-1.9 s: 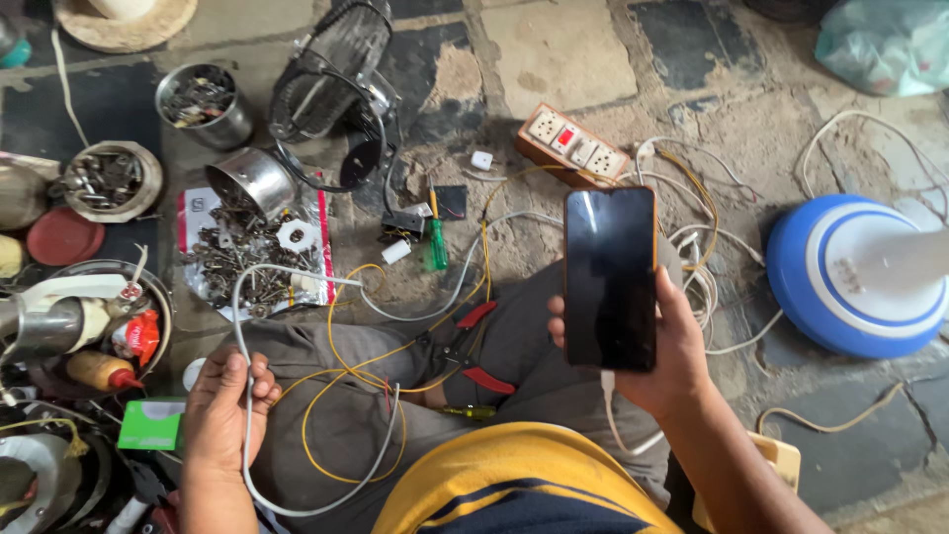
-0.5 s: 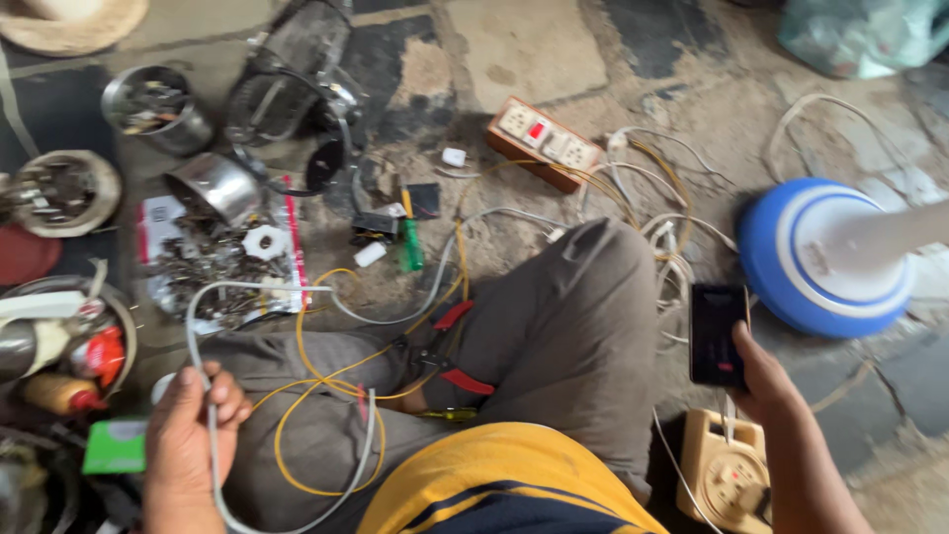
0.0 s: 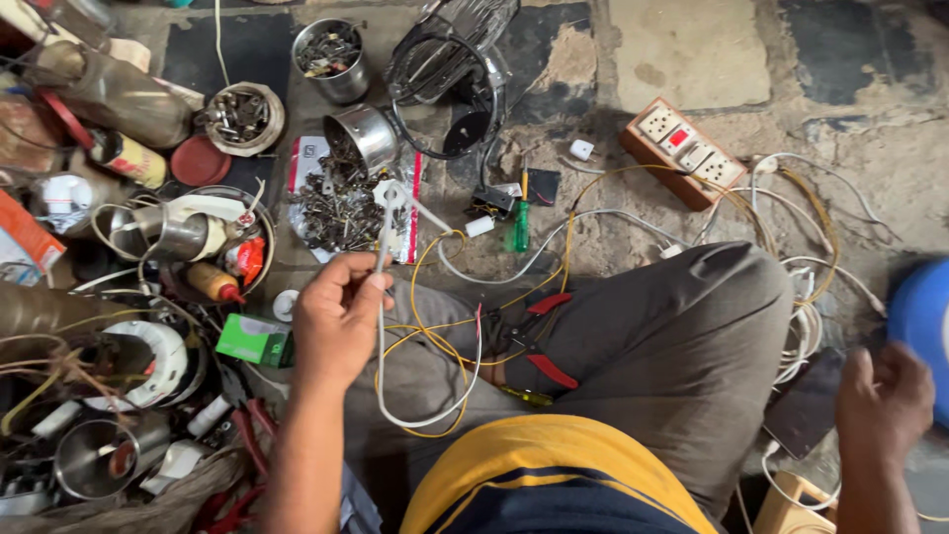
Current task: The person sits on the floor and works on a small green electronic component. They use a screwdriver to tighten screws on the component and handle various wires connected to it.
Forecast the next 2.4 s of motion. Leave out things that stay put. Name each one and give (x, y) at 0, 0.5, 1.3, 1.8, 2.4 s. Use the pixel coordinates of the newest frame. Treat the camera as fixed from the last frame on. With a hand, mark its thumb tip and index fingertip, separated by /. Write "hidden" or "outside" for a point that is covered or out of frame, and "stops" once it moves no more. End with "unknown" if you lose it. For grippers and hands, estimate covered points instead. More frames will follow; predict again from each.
grey cable: (381, 282) (474, 338) (480, 162) (488, 112) outside
left hand: (383, 277)/(385, 264) (413, 312)/(436, 307) (226, 201)/(228, 192) (269, 222)/(250, 218) (526, 212)/(517, 205)
right hand: (858, 355)/(877, 357) (483, 359)/(490, 334) (837, 130)/(839, 118) (810, 125)/(792, 170) (562, 238)/(566, 224)

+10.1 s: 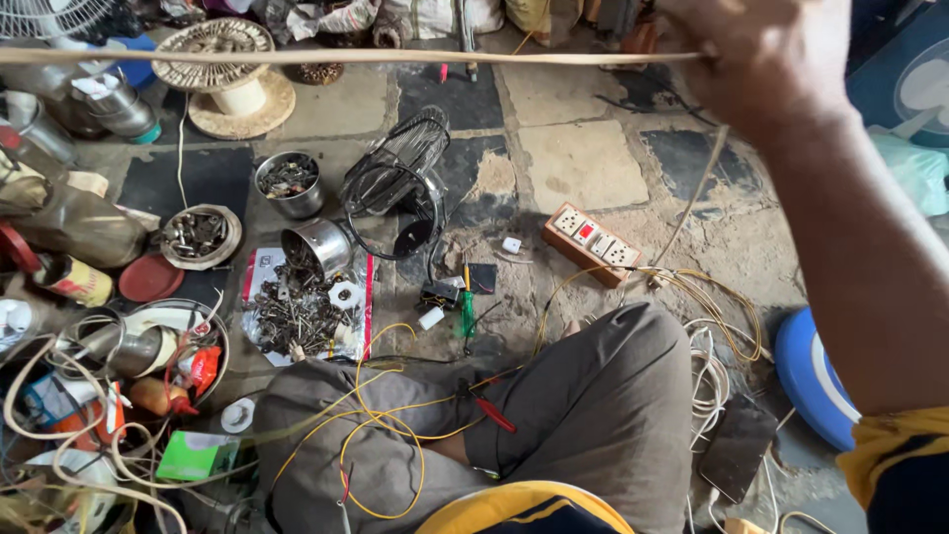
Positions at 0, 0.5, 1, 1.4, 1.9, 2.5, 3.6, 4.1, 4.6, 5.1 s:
beige power cord with plug: (445, 58) (501, 66) (479, 112) (537, 132) (520, 169) (530, 179) (558, 192) (513, 314) (511, 312) (514, 303)
red-handled wire cutter: (486, 408) (486, 408) (486, 408) (486, 408) (486, 408) (486, 408) (486, 408) (486, 401) (496, 383) (497, 372)
right hand: (704, 43)/(705, 43) (745, 5)/outside (603, 90)/(611, 51) (447, 206)/(431, 185) (481, 204)/(468, 202) (483, 195)/(474, 192) (514, 215)/(504, 211) (494, 440)/(484, 360) (510, 402)/(488, 379) (520, 375)/(500, 358)

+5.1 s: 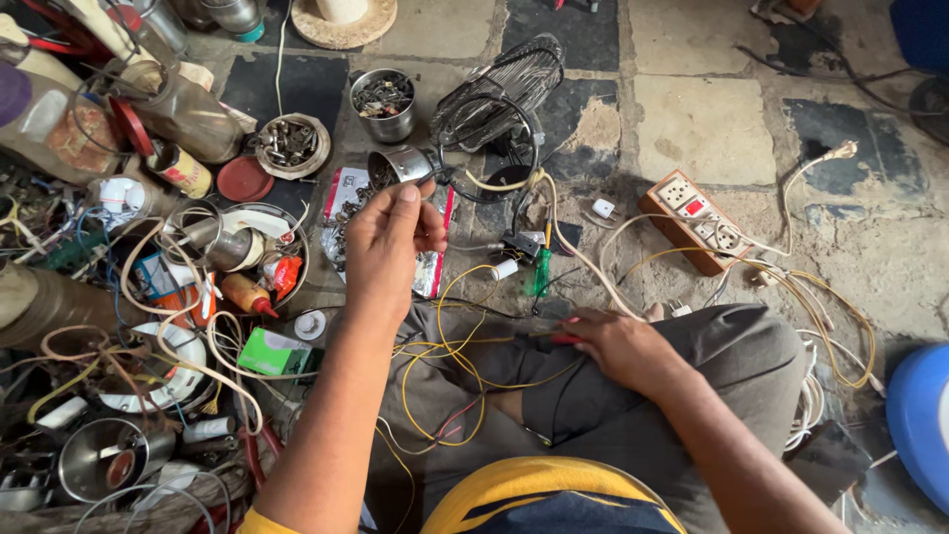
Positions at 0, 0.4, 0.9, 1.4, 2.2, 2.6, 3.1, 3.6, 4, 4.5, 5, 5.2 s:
beige power cord with plug: (590, 270) (551, 303) (573, 331) (580, 341) (610, 257) (611, 254) (607, 286) (543, 343) (621, 270) (525, 331) (551, 332) (599, 257)
red-handled wire cutter: (560, 338) (639, 292) (639, 405) (653, 424) (550, 299) (547, 302) (543, 398) (544, 410) stops
left hand: (412, 190)/(434, 190) (412, 188)/(434, 180) (456, 214)/(466, 197) (460, 218)/(465, 205) (509, 265)/(497, 261) (501, 268)/(490, 267) (290, 354)/(279, 361) (284, 392)/(257, 381) (294, 371)/(283, 361) (493, 208)/(500, 219) (453, 147)/(460, 147) (254, 121)/(255, 122)
right hand: (579, 344)/(562, 322) (684, 297)/(654, 285) (642, 429)/(622, 399) (638, 464)/(647, 382) (553, 347)/(537, 271) (552, 344)/(532, 278) (554, 426)/(528, 363) (480, 251)/(462, 237) (476, 276)/(470, 267) (509, 253)/(520, 278) (501, 244)/(511, 257) (532, 321)/(537, 336)

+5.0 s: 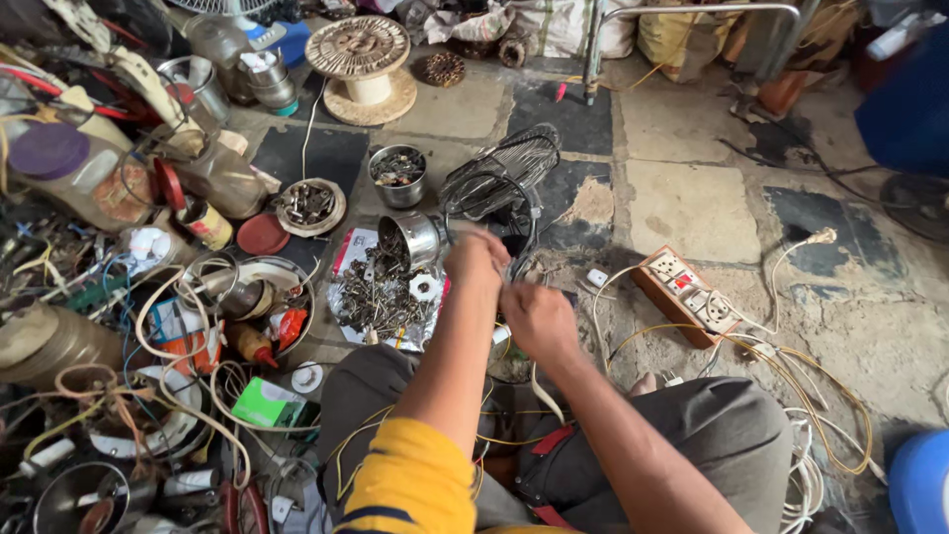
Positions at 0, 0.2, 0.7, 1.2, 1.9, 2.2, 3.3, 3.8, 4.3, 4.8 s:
beige power cord with plug: (546, 398) (593, 324) (594, 320) (596, 332) (601, 352) (607, 355) (591, 340) (583, 430) (564, 443) (554, 441)
black fan switch box: (516, 310) (516, 310) (516, 310) (516, 310) (516, 310) (516, 310) (516, 310) (523, 334) (523, 345) (521, 336)
left hand: (459, 214)/(465, 214) (279, 183)/(279, 184) (438, 316)/(439, 301) (532, 310)/(533, 298) (493, 351)/(495, 351) (465, 397)/(454, 368) (467, 289)/(452, 319) (501, 349)/(498, 318) (496, 359)/(509, 325) (496, 355)/(504, 330)
right hand: (499, 307)/(509, 320) (527, 385)/(532, 401) (546, 366)/(557, 378) (534, 381)/(538, 378) (532, 397)/(529, 377) (507, 436)/(503, 410) (607, 348)/(601, 329) (584, 333)/(583, 318) (542, 331)/(546, 339) (540, 329)/(539, 334)

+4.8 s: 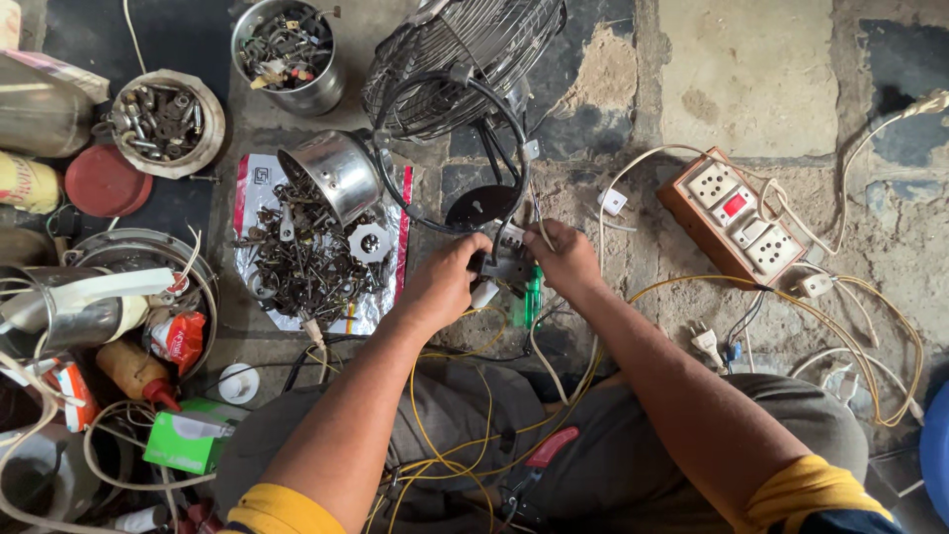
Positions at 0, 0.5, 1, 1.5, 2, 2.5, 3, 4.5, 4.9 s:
black fan switch box: (506, 255) (500, 264) (498, 271) (498, 272) (526, 261) (530, 258) (533, 260) (530, 251) (526, 252)
white cylindrical capacitor: (483, 294) (478, 298) (481, 306) (483, 315) (486, 323) (491, 321) (508, 323) hidden hidden
left hand: (478, 278)/(485, 249) (474, 269)/(484, 244) (478, 259)/(479, 238) (474, 250)/(478, 241) (512, 232)/(503, 242) (514, 225)/(512, 236) (508, 225)/(529, 250) (512, 260)/(497, 234) (494, 241)/(487, 239)
right hand: (528, 237)/(526, 240) (522, 246)/(521, 240) (519, 252)/(521, 257) (516, 259)/(517, 267) (537, 275)/(532, 269) (571, 243)/(555, 263) (575, 236)/(571, 260) (562, 239)/(545, 246) (561, 240)/(547, 244)

